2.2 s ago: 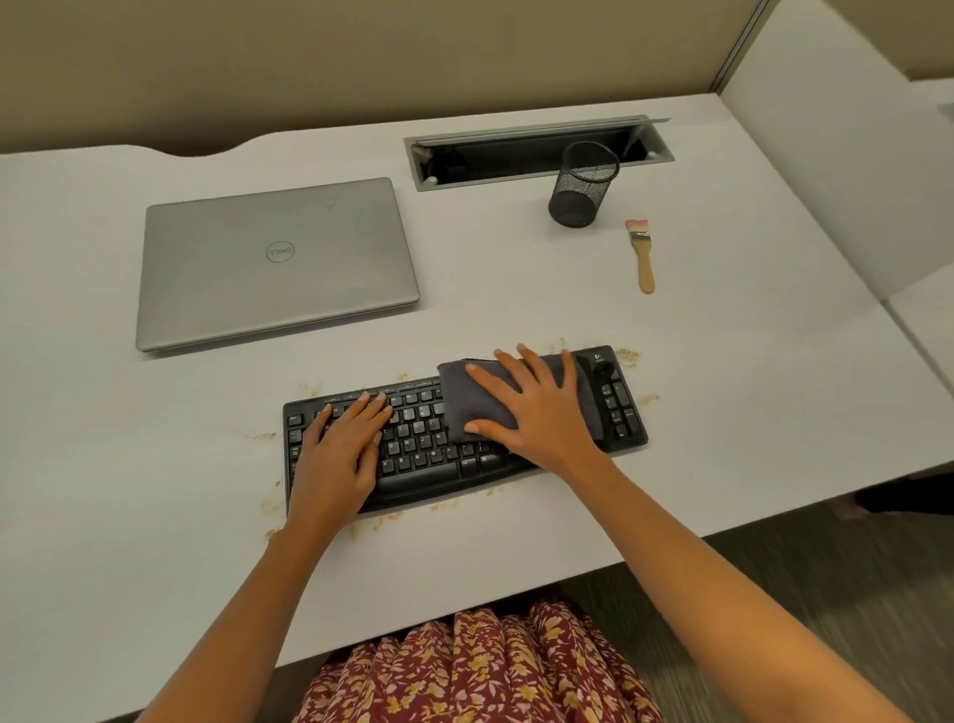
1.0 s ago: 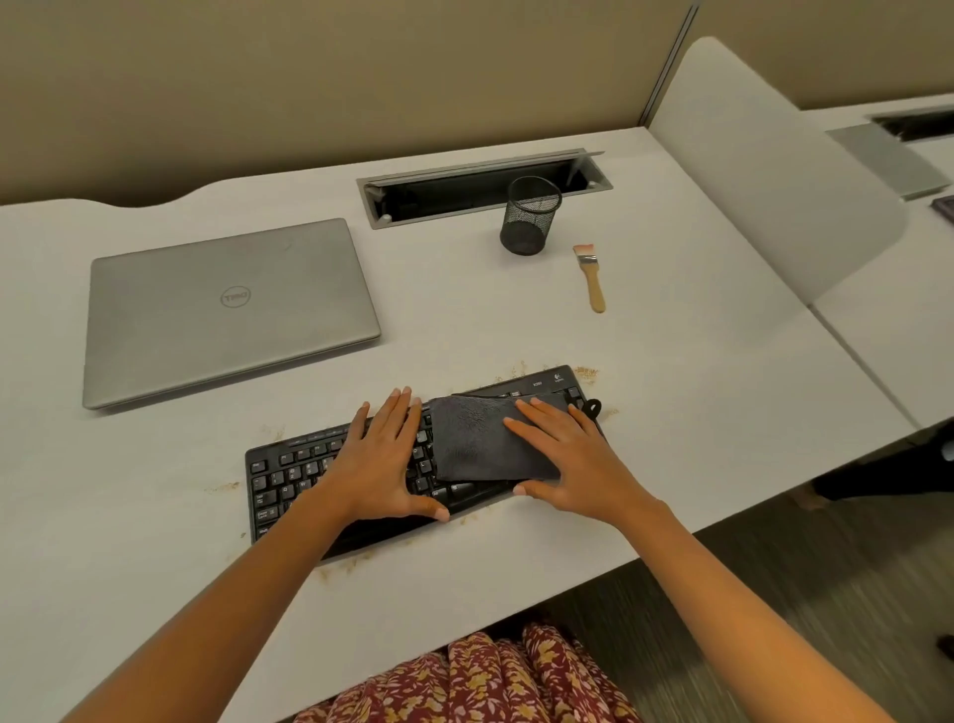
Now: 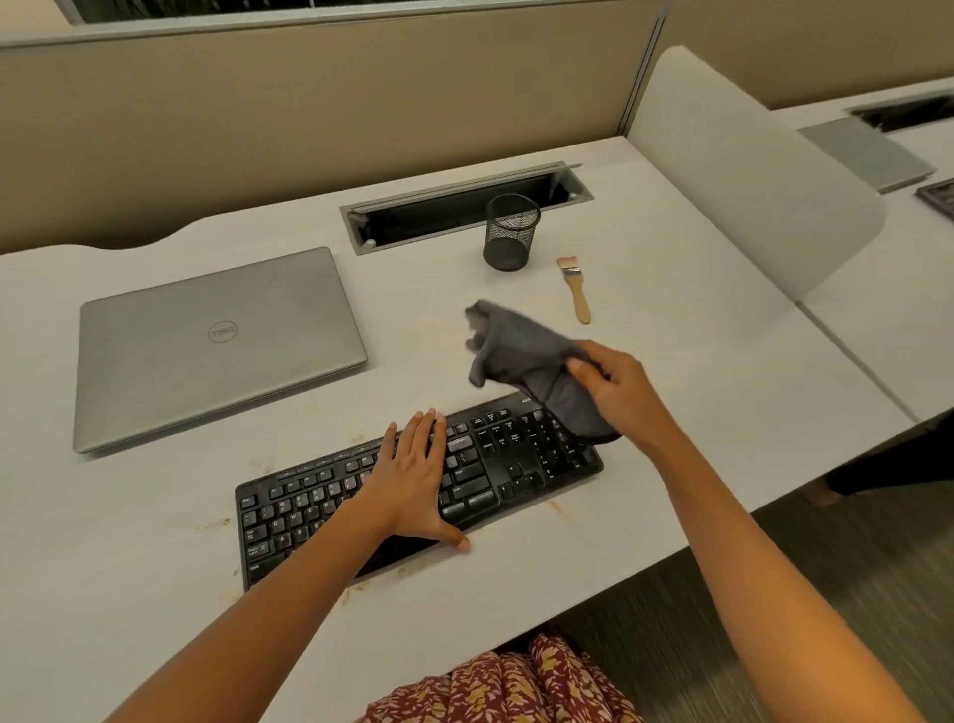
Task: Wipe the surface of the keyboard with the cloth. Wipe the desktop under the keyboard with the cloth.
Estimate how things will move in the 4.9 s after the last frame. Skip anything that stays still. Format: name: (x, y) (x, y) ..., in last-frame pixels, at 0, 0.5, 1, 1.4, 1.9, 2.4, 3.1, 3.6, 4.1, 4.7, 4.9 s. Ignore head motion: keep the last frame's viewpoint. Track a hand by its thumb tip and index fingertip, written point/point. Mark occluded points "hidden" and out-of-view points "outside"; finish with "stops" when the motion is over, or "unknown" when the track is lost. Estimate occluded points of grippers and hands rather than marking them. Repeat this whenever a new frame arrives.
black computer keyboard: (422, 489) (421, 485) (359, 446) (339, 406) (360, 410) (365, 416) (363, 420) (390, 416) (418, 413) (422, 405) (420, 405)
dark grey and purple cloth: (540, 368) (648, 356) (684, 388) (693, 388) (698, 406) (695, 404) (693, 403) (702, 401) (704, 402) (731, 386) (744, 362)
left hand: (475, 542)/(439, 413) (472, 538)/(443, 411) (422, 492)/(390, 369) (406, 445)/(365, 326) (426, 450)/(389, 334) (429, 454)/(395, 339) (426, 457)/(394, 343) (450, 461)/(424, 346) (471, 460)/(450, 347) (475, 455)/(457, 344) (475, 453)/(456, 341)
right hand: (570, 362)/(552, 349) (688, 356)/(665, 341) (722, 384)/(699, 372) (722, 373)/(700, 373) (720, 386)/(735, 385) (716, 391)/(720, 387) (685, 395)/(711, 390) (669, 420)/(702, 388) (688, 402)/(706, 381) (785, 349)/(760, 357) (790, 313)/(764, 326)

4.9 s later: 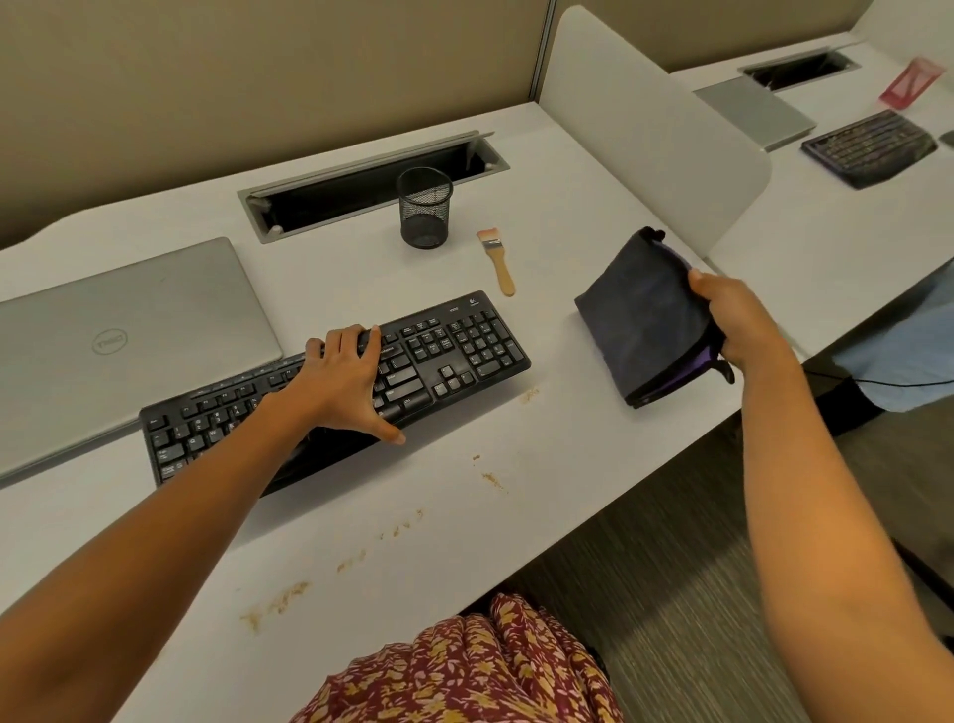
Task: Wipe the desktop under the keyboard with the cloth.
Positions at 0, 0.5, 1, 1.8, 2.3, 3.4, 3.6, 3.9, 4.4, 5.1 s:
black computer keyboard: (341, 397) (319, 389) (298, 382) (289, 364) (290, 356) (277, 371) (273, 377) (263, 383) (254, 393) (257, 419)
dark grey and purple cloth: (653, 319) (585, 338) (549, 368) (523, 382) (503, 395) (475, 396) (455, 412) (454, 423) (466, 419) (481, 410)
left hand: (404, 438)/(375, 326) (382, 433)/(351, 316) (364, 428)/(331, 307) (354, 409)/(320, 291) (352, 400)/(320, 281) (338, 414)/(307, 293) (338, 421)/(306, 296) (327, 431)/(297, 299) (326, 436)/(284, 307) (337, 457)/(287, 326)
right hand: (689, 268)/(668, 283) (594, 313)/(585, 325) (511, 366)/(519, 353) (457, 398)/(492, 349) (448, 406)/(463, 369) (417, 394)/(419, 364) (397, 414)/(395, 384) (414, 410)/(413, 386) (420, 429)/(418, 408) (450, 413)/(442, 398)

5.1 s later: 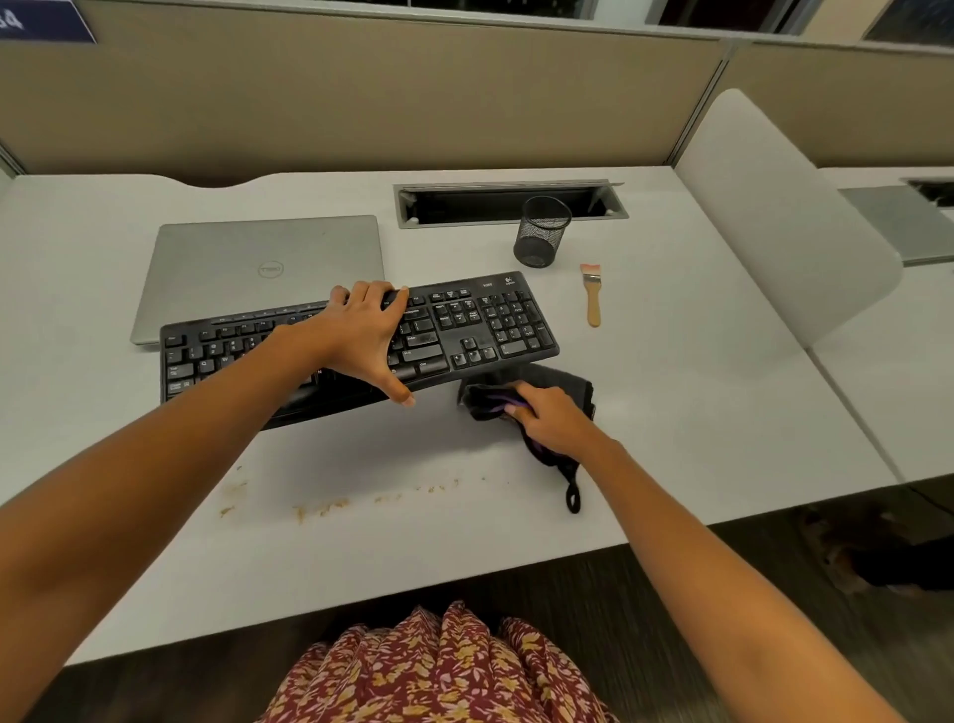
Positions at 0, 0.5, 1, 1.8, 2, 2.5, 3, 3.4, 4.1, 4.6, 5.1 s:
black computer keyboard: (361, 350) (356, 356) (339, 344) (285, 297) (278, 286) (269, 282) (289, 304) (281, 306) (254, 300) (249, 305) (230, 326)
dark grey and purple cloth: (538, 411) (532, 441) (538, 445) (469, 436) (492, 409) (458, 402) (446, 408) (427, 408) (394, 401) (333, 408) (258, 441)
left hand: (410, 401)/(405, 288) (401, 409)/(396, 294) (380, 404)/(380, 281) (313, 362)/(336, 241) (308, 352)/(329, 231) (305, 344)/(317, 230) (323, 361)/(333, 249) (317, 362)/(324, 250) (289, 357)/(295, 243) (273, 363)/(287, 250) (254, 386)/(270, 270)
right hand: (510, 404)/(507, 391) (493, 447)/(496, 423) (516, 453)/(515, 427) (453, 415)/(465, 401) (494, 385)/(499, 378) (407, 387)/(434, 365) (435, 380)/(451, 353) (365, 402)/(407, 358) (343, 392)/(364, 360) (286, 380)/(307, 361) (182, 443)/(205, 412)

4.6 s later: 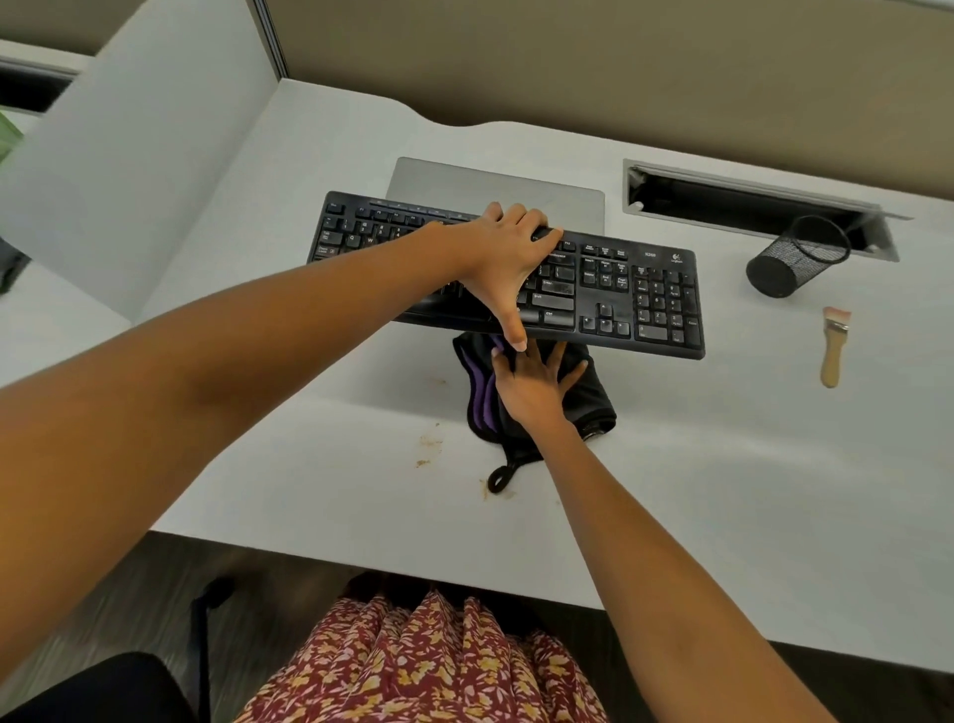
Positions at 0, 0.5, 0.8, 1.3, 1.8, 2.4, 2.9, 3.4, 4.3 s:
black computer keyboard: (508, 277) (484, 294) (472, 315) (481, 327) (491, 341) (508, 340) (530, 355) (550, 357) (535, 343)
dark grey and purple cloth: (532, 392) (465, 406) (456, 420) (463, 447) (473, 461) (492, 473) (586, 478) (676, 491) (547, 495)
left hand: (522, 346)/(555, 227) (498, 364)/(531, 243) (487, 383)/(519, 262) (498, 399)/(530, 279) (509, 412)/(542, 294) (523, 411)/(556, 293) (548, 431)/(582, 312) (570, 431)/(602, 316) (550, 415)/(588, 302)
right hand: (500, 353)/(515, 336) (407, 390)/(420, 361) (389, 395)/(395, 387) (383, 453)/(416, 466) (405, 449)/(424, 421) (423, 495)/(438, 434) (520, 478)/(537, 427) (617, 478)/(630, 437) (474, 490)/(500, 437)

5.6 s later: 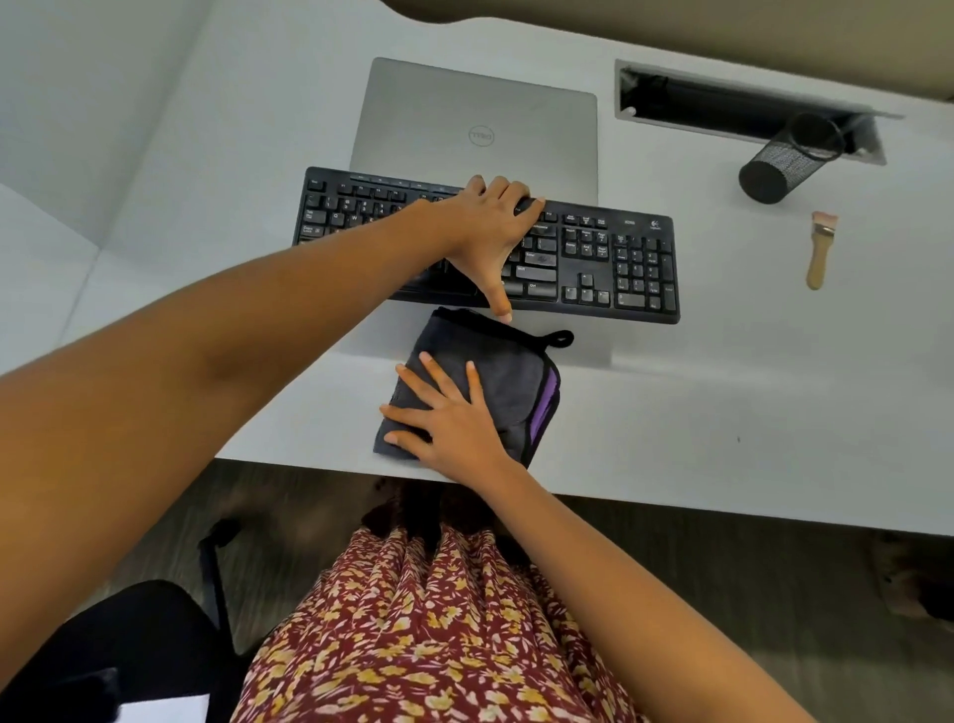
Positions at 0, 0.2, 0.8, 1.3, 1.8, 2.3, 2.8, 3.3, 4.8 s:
black computer keyboard: (487, 247) (495, 252) (499, 265) (528, 263) (546, 266) (555, 260) (566, 261) (568, 267) (528, 257)
dark grey and purple cloth: (471, 394) (481, 402) (543, 411) (545, 415) (567, 416) (614, 410) (684, 395) (736, 414) (585, 424)
left hand: (508, 319)/(534, 195) (515, 325)/(543, 202) (522, 335)/(549, 213) (550, 338)/(583, 215) (568, 339)/(602, 217) (578, 331)/(607, 213) (589, 334)/(618, 216) (591, 339)/(621, 222) (550, 330)/(585, 212)
right hand: (390, 431)/(387, 409) (406, 449)/(398, 424) (482, 461)/(464, 441) (476, 433)/(496, 384) (505, 442)/(513, 391) (562, 432)/(566, 384) (627, 403)/(633, 364) (676, 399)/(704, 364) (485, 415)/(558, 370)

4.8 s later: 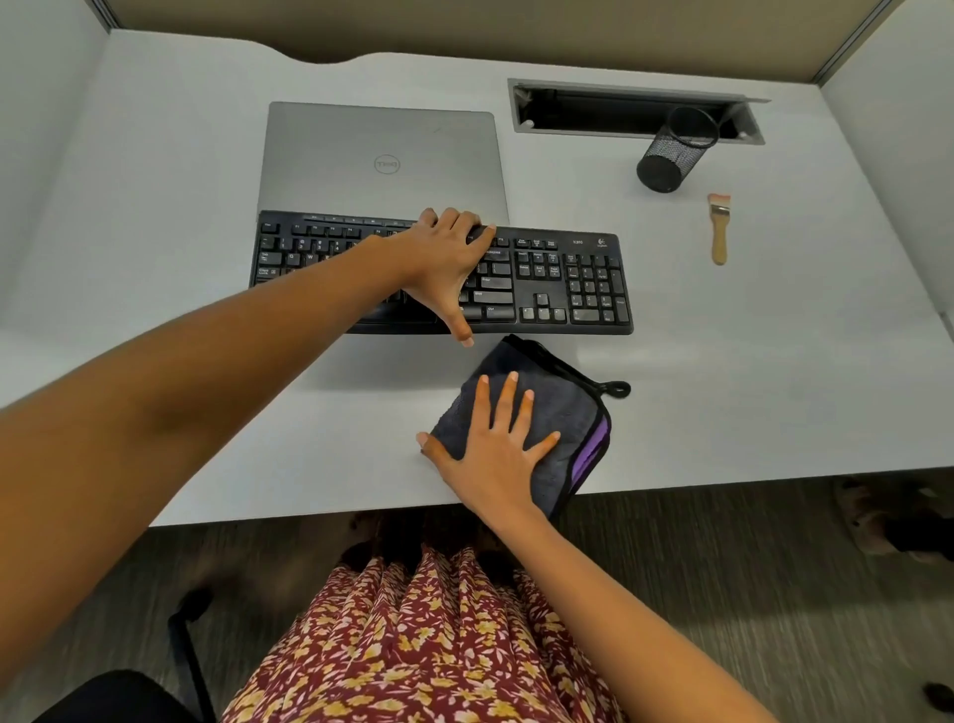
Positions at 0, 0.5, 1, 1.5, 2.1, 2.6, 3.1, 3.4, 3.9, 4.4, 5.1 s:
black computer keyboard: (440, 274) (422, 269) (420, 256) (405, 254) (415, 263) (423, 258) (415, 257) (403, 258) (369, 252) (332, 251) (331, 198)
dark grey and purple cloth: (520, 426) (510, 423) (465, 422) (492, 402) (569, 397) (515, 433) (463, 415) (455, 399) (470, 355) (519, 351) (429, 405)
left hand: (471, 341)/(488, 224) (455, 336)/(472, 218) (452, 324)/(469, 206) (438, 322)/(454, 200) (450, 328)/(463, 204) (457, 323)/(473, 203) (449, 324)/(464, 203) (437, 325)/(453, 202) (407, 322)/(416, 192) (378, 314)/(376, 181) (375, 269)/(385, 132)
right hand: (421, 434)/(488, 378) (425, 453)/(482, 396) (391, 470)/(417, 403) (443, 449)/(449, 393) (508, 410)/(527, 370) (446, 450)/(471, 406) (393, 432)/(412, 387) (388, 422)/(404, 371) (413, 380)/(424, 340) (456, 359)/(473, 324) (356, 437)/(369, 392)

